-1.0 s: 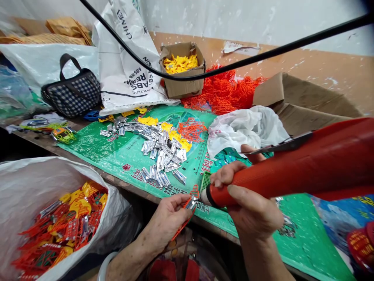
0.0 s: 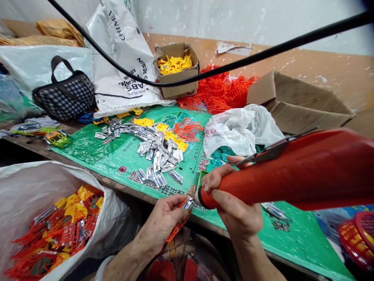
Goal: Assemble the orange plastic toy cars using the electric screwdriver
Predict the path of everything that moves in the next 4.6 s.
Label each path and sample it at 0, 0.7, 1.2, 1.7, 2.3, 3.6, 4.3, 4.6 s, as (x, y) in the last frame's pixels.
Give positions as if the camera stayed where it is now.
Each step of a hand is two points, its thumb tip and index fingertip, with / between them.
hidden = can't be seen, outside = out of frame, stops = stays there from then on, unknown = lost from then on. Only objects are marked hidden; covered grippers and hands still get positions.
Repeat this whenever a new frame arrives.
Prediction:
red electric screwdriver: (292, 173) (263, 160) (260, 162) (258, 160) (252, 160) (241, 147) (248, 166) (253, 168)
orange toy car frame: (183, 214) (181, 198) (181, 196) (182, 195) (179, 194) (176, 201) stops
left hand: (194, 214)/(197, 204) (192, 195)/(196, 187) (191, 193)/(192, 185) (190, 192)/(190, 184) (184, 188)/(182, 186) (187, 189)/(183, 190) (194, 185)/(189, 190) (192, 185)/(186, 189)
right hand: (215, 189)/(231, 163) (215, 176)/(221, 175) (213, 177)/(218, 175) (211, 177)/(216, 176) (208, 175)/(213, 174) (197, 174)/(212, 143) (188, 187)/(196, 173) (191, 187)/(203, 163)

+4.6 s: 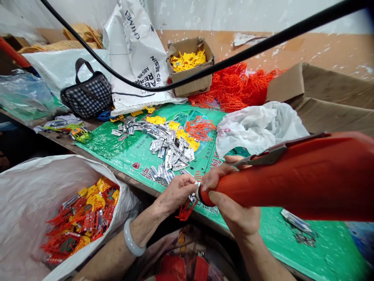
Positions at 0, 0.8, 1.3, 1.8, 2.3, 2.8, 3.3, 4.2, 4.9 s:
red electric screwdriver: hidden (328, 115) (360, 80) stops
orange toy car frame: (189, 203) (194, 197) (180, 192) (167, 187) (199, 180) (200, 169) (195, 169) (196, 170) (195, 174)
yellow plastic car hood: (193, 144) (193, 144) (193, 144) (196, 148) (201, 162) (206, 168) (221, 174) (225, 177) (222, 181)
left hand: (205, 186)/(198, 190) (196, 172)/(199, 174) (185, 181)/(188, 173) (169, 176)/(177, 169) (201, 184)/(205, 184) (202, 179)/(207, 181) (200, 183)/(217, 165) (214, 189)/(226, 175) (208, 192)/(223, 177)
right hand: (207, 191)/(221, 166) (274, 146)/(307, 137) (199, 150)/(193, 149) (203, 151)/(199, 156) (201, 170)/(197, 160) (202, 179)/(205, 159) (222, 189)/(230, 162) (217, 196)/(230, 167) (214, 199)/(225, 170)

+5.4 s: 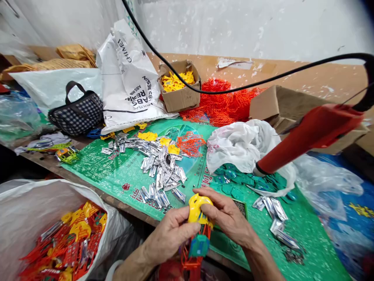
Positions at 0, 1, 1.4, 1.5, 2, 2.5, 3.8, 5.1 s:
red electric screwdriver: (307, 137) (307, 137) (300, 130) (283, 136) (257, 178) (259, 181) (278, 178) (264, 181)
orange toy car frame: (197, 242) (185, 240) (177, 245) (177, 243) (179, 238) (181, 237) (184, 239) (187, 244)
yellow plastic car hood: (200, 209) (194, 210) (184, 210) (184, 209) (185, 207) (187, 207) (189, 209) (193, 213)
left hand: (200, 224)/(205, 227) (194, 215)/(195, 217) (186, 215)/(188, 214) (185, 216)/(187, 213) (186, 212)/(188, 212) (188, 210)/(189, 214) (194, 214)/(194, 220) (197, 216)/(196, 218)
right hand: (199, 205)/(190, 193) (338, 182)/outside (267, 142)/(270, 135) (243, 156)/(252, 150) (216, 197)/(216, 189) (213, 203)/(210, 197) (232, 197)/(237, 173) (219, 200)/(229, 172)

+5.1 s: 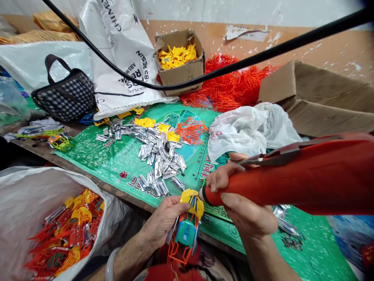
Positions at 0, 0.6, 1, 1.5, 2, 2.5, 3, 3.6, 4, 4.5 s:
red electric screwdriver: (295, 178) (301, 179) (306, 182) (323, 176) (321, 186) (317, 185) (356, 182) (357, 184) (357, 182) (353, 182)
orange toy car frame: (185, 233) (188, 233) (190, 235) (183, 227) (184, 224) (188, 224) (184, 223) stops
yellow plastic car hood: (192, 202) (194, 202) (195, 204) (187, 194) (190, 187) (193, 189) (189, 189) stops
left hand: (196, 205)/(196, 207) (198, 206)/(200, 210) (201, 208)/(202, 210) (188, 198)/(190, 199) (187, 191)/(197, 192) (190, 192)/(199, 192) (189, 195)/(196, 191) (188, 195)/(194, 189) stops
right hand: (224, 195)/(237, 163) (224, 195)/(236, 160) (224, 194)/(238, 161) (237, 190)/(253, 153) (240, 206)/(248, 163) (259, 211)/(255, 165) (260, 209)/(273, 158) (253, 206)/(262, 157) (258, 201)/(271, 158) (251, 202)/(256, 160)

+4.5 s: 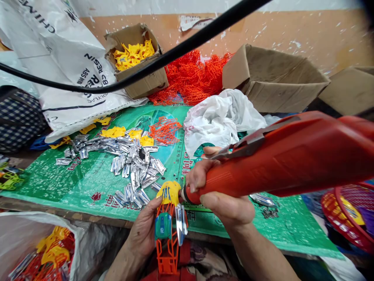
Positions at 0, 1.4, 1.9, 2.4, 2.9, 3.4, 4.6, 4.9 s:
red electric screwdriver: (280, 160) (278, 159) (277, 159) (278, 157) (286, 158) (286, 176) (262, 207) (265, 209)
orange toy car frame: (168, 228) (170, 225) (171, 225) (172, 225) (171, 223) (178, 228) (181, 244) (183, 243)
yellow plastic car hood: (169, 192) (170, 191) (171, 192) (172, 192) (168, 193) (175, 196) (185, 206) (187, 206)
left hand: (168, 198)/(175, 190) (169, 197)/(176, 189) (169, 198)/(177, 192) (170, 197)/(178, 190) (171, 197)/(174, 195) (179, 200)/(185, 202) (185, 208)/(191, 206) (187, 208)/(191, 207)
right hand: (204, 201)/(208, 155) (205, 195)/(210, 151) (205, 193)/(212, 150) (205, 195)/(209, 162) (210, 194)/(217, 155) (208, 188)/(228, 169) (238, 216)/(209, 176) (228, 221)/(211, 176)

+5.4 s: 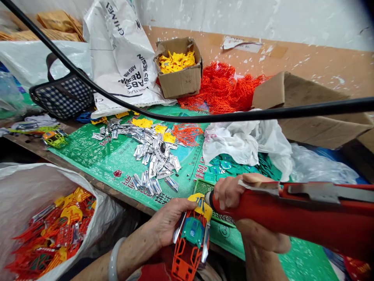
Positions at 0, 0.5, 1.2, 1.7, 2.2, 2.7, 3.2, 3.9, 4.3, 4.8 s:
red electric screwdriver: (295, 212) (295, 204) (304, 213) (305, 221) (303, 218) (304, 210) (308, 206) (307, 209) stops
left hand: (198, 207)/(200, 207) (198, 204)/(201, 206) (204, 201)/(202, 211) (202, 208)/(202, 212) (202, 204)/(196, 216) (200, 205)/(198, 216) (203, 204)/(200, 217) (202, 204)/(200, 217) (201, 206)/(200, 219) (202, 206)/(199, 222)
right hand: (246, 223)/(245, 178) (242, 217)/(252, 175) (254, 228)/(261, 180) (262, 216)/(253, 215) (272, 218)/(266, 182) (267, 222)/(273, 173) (267, 221)/(269, 174) (270, 224)/(266, 175) (278, 227)/(266, 176) (267, 234)/(266, 175)

